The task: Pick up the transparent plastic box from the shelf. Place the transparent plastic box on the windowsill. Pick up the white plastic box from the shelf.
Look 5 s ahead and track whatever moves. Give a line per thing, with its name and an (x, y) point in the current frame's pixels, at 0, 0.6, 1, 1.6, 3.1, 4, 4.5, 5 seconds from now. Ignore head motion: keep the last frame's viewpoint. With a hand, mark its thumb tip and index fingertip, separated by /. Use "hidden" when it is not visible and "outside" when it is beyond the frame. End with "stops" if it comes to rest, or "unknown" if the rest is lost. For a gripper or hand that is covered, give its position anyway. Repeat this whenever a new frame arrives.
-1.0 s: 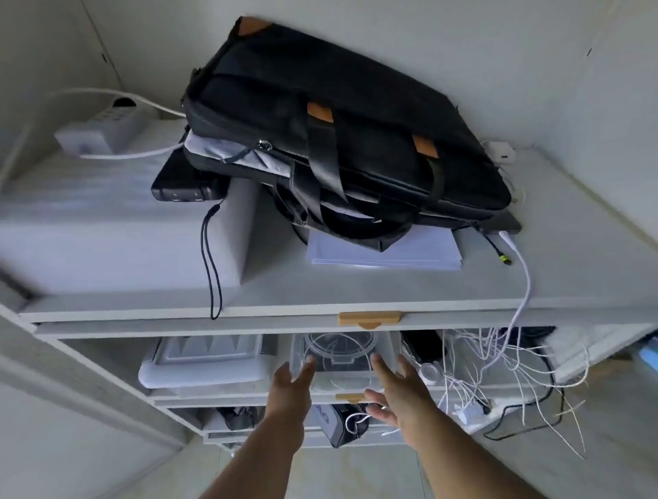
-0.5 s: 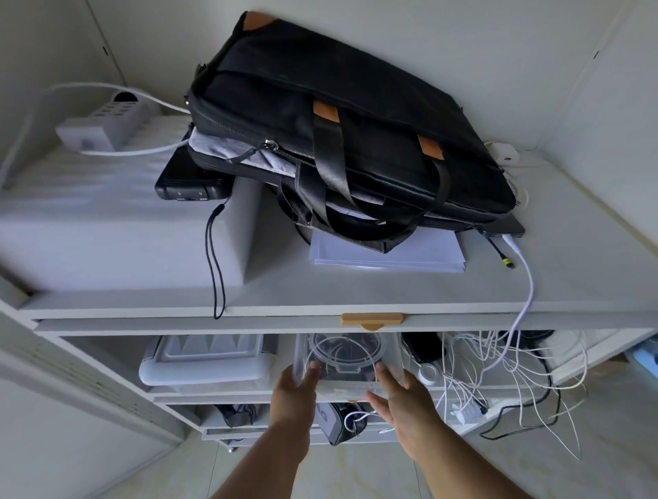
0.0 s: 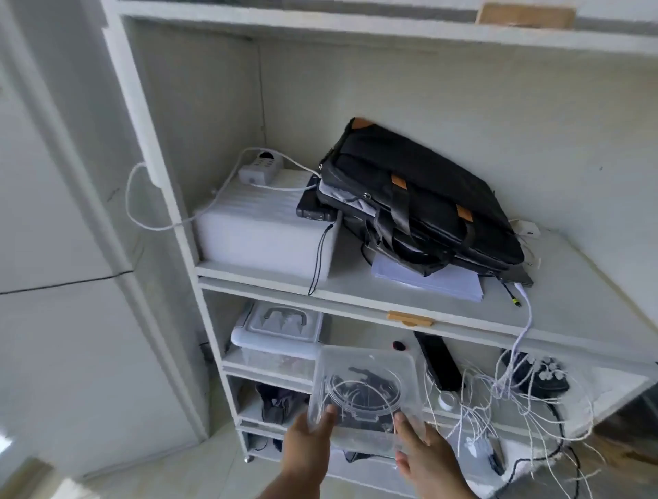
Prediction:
transparent plastic box: (365, 397) outside outside outside outside stops
left hand: (331, 410)/(329, 421) outside outside outside outside outside (43, 397)/(70, 389) (199, 347)/(205, 352)
right hand: (387, 418)/(391, 439) outside outside outside outside outside (127, 427)/(164, 415) (277, 380)/(294, 382)

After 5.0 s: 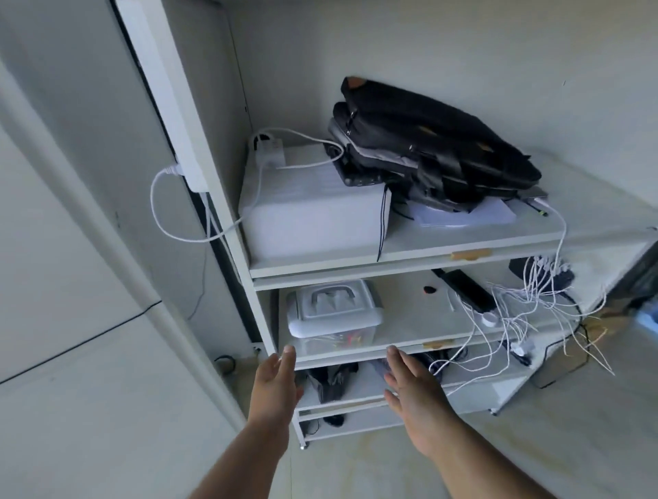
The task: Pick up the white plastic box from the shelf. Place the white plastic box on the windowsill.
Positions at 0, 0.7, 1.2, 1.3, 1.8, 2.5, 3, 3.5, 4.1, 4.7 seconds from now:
white plastic box with gray handle: (333, 312) (335, 316) (337, 315) (340, 316) (343, 339) outside outside outside outside outside
left hand: (290, 348)/(288, 353) (311, 300)/(293, 322) (312, 310)/(298, 329) (314, 313)/(299, 329) (309, 363)/(297, 372) outside outside outside outside outside
right hand: (387, 348)/(388, 347) (367, 299)/(383, 305) (371, 309)/(379, 310) (375, 312)/(383, 313) (386, 347)/(391, 343) outside outside outside outside outside

